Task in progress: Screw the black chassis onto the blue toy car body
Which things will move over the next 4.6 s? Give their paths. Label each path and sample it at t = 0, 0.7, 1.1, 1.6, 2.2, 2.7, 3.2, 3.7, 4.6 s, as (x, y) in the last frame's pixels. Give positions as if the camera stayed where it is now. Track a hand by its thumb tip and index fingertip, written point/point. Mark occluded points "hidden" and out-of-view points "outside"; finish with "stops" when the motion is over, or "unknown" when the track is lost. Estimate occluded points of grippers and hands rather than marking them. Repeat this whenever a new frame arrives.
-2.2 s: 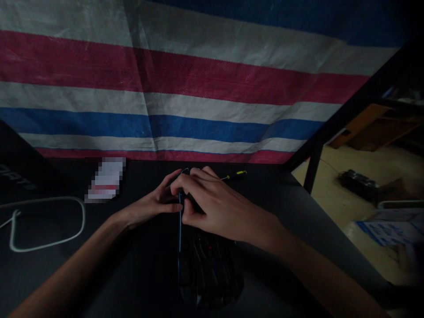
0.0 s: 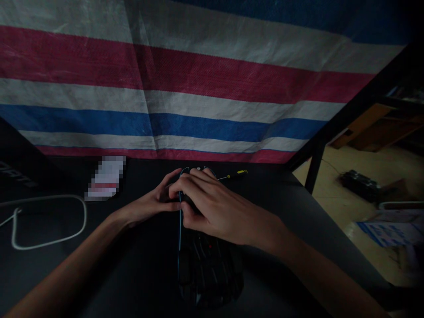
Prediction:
black-handled screwdriver: (190, 201) (195, 201) (196, 196) (194, 194) (196, 198) (198, 201) (198, 196) (199, 199) (195, 198)
right hand: (182, 207)/(172, 205) (184, 204)/(179, 202) (186, 199)/(180, 194) (185, 195)/(183, 195) (183, 200)/(182, 200) (185, 204)/(175, 200) (185, 198)/(181, 197) (190, 206)/(179, 198) (187, 202)/(179, 201)

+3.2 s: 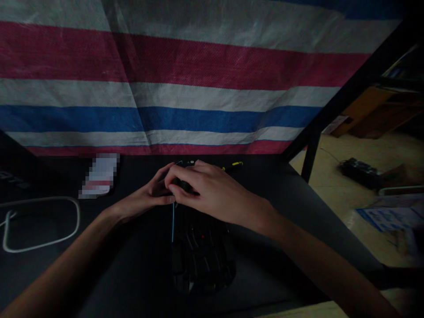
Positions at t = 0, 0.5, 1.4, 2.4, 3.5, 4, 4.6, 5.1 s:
right hand: (172, 191)/(170, 190) (178, 198)/(165, 190) (174, 194)/(167, 194) (173, 195)/(165, 193) (174, 198)/(167, 193) (175, 190)/(173, 190) (176, 201)/(164, 196) (179, 197)/(165, 194)

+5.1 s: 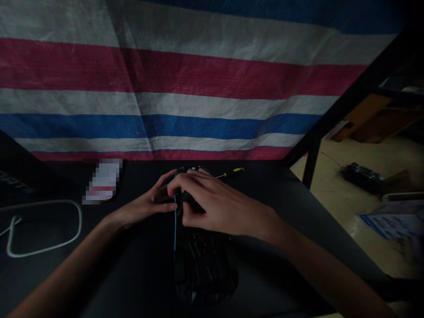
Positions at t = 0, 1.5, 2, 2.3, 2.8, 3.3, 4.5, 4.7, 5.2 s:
black-handled screwdriver: (190, 201) (189, 196) (189, 204) (187, 201) (188, 204) (191, 202) (186, 209) (186, 202) (185, 202)
right hand: (183, 205)/(169, 202) (178, 198)/(173, 195) (179, 208)/(165, 202) (175, 204)/(169, 202) (179, 206)/(168, 200) (181, 202)/(174, 196) (179, 211)/(171, 205) (175, 204)/(175, 200) (178, 203)/(173, 200)

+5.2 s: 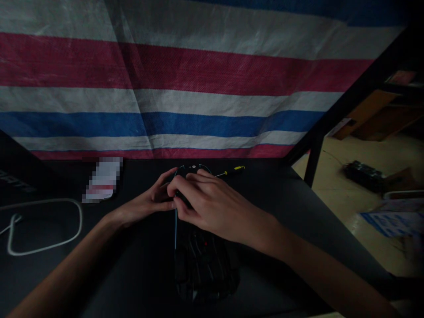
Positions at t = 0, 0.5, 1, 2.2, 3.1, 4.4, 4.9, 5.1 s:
black-handled screwdriver: (185, 201) (187, 205) (185, 209) (188, 209) (188, 205) (182, 206) (178, 210) (177, 207)
right hand: (178, 202)/(173, 199) (178, 205)/(170, 199) (176, 204)/(172, 204) (175, 213)/(172, 207) (181, 207)/(175, 205) (192, 207)/(171, 221) (161, 215)/(146, 215) (164, 201)/(162, 196)

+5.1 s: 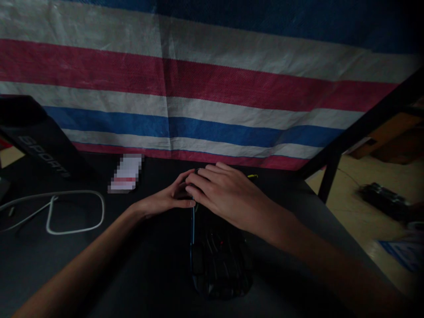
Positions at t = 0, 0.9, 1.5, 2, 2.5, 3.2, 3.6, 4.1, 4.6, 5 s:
black toy car chassis: (219, 238) (219, 238) (219, 238) (219, 238) (219, 238) (219, 238) (219, 238) (219, 238) (222, 233) (221, 229)
black-handled screwdriver: (205, 201) (200, 189) (200, 186) (205, 186) (205, 186) (204, 178) (214, 179) (256, 206) (261, 227) (261, 227)
right hand: (191, 194)/(187, 191) (203, 199)/(194, 185) (197, 186)/(189, 168) (195, 177)/(190, 164) (200, 160)/(189, 164) (203, 156)/(192, 161) (211, 165)/(207, 161) (249, 190)/(244, 190) (223, 177)/(224, 170) (186, 182)/(199, 165)

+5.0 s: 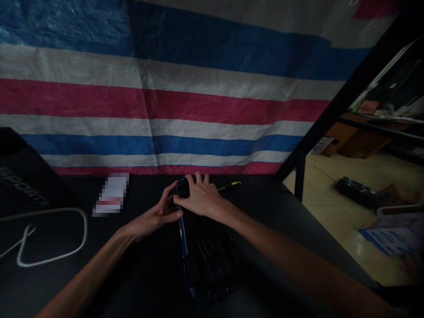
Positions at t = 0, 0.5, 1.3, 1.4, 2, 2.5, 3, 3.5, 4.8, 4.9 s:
blue toy car body: (184, 242) (188, 243) (188, 247) (196, 244) (202, 238) (204, 231) (203, 225) (201, 220) (203, 226) (204, 226)
black toy car chassis: (207, 240) (213, 241) (212, 243) (218, 236) (249, 228) (248, 232) stops
right hand: (174, 198)/(187, 180) (176, 194)/(188, 178) (190, 216)/(188, 185) (203, 204)/(199, 188) (254, 200)/(247, 196) (251, 207)/(245, 202) (253, 208)/(249, 204) (254, 212)/(249, 207) (253, 207)/(246, 203) (252, 207)/(246, 203)

